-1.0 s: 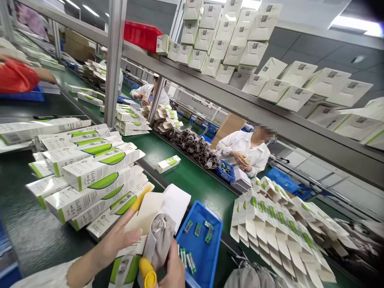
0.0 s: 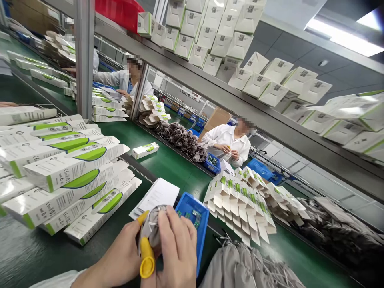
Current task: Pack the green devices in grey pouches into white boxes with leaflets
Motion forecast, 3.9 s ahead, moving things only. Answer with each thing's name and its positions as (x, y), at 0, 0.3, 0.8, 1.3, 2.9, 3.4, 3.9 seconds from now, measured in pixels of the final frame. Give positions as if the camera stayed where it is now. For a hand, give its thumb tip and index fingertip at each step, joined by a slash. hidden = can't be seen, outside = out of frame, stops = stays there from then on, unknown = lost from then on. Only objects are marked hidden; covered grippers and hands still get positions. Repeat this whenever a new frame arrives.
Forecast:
white and green box: (144, 238) (140, 233) (144, 233) (145, 223) hidden (150, 226) (151, 234)
grey drawstring pouch: (154, 226) (148, 233) (150, 233) hidden hidden hidden hidden
white paper leaflet: (146, 230) (154, 214) hidden hidden hidden hidden hidden
left hand: (159, 247)/(165, 225) (155, 251)/(165, 222) (158, 246)/(167, 213) unknown
right hand: (155, 244)/(160, 214) (141, 247)/(145, 223) (146, 236)/(154, 211) (131, 243)/(133, 229) (158, 233)/(151, 241) (162, 240)/(160, 226) (147, 242)/(152, 216)

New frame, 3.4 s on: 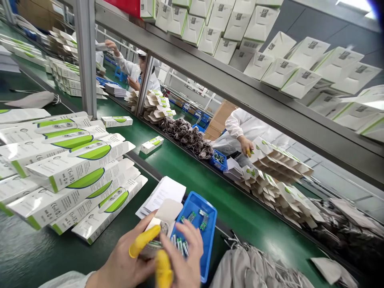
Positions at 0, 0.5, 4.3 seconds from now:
white and green box: (157, 232) (158, 239) (207, 185)
white paper leaflet: hidden (166, 197) (162, 242)
right hand: (170, 247)/(167, 231) (154, 250)/(159, 221) unknown

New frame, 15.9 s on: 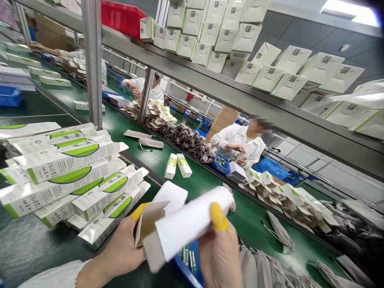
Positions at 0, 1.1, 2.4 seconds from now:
white and green box: (149, 222) (144, 214) (162, 238)
grey drawstring pouch: (189, 234) hidden (163, 238)
left hand: (162, 236)/(160, 209) (153, 229)/(162, 205) (166, 260)/(155, 223)
right hand: (211, 207)/(209, 202) (136, 235)/(137, 223) (167, 243)/(162, 253)

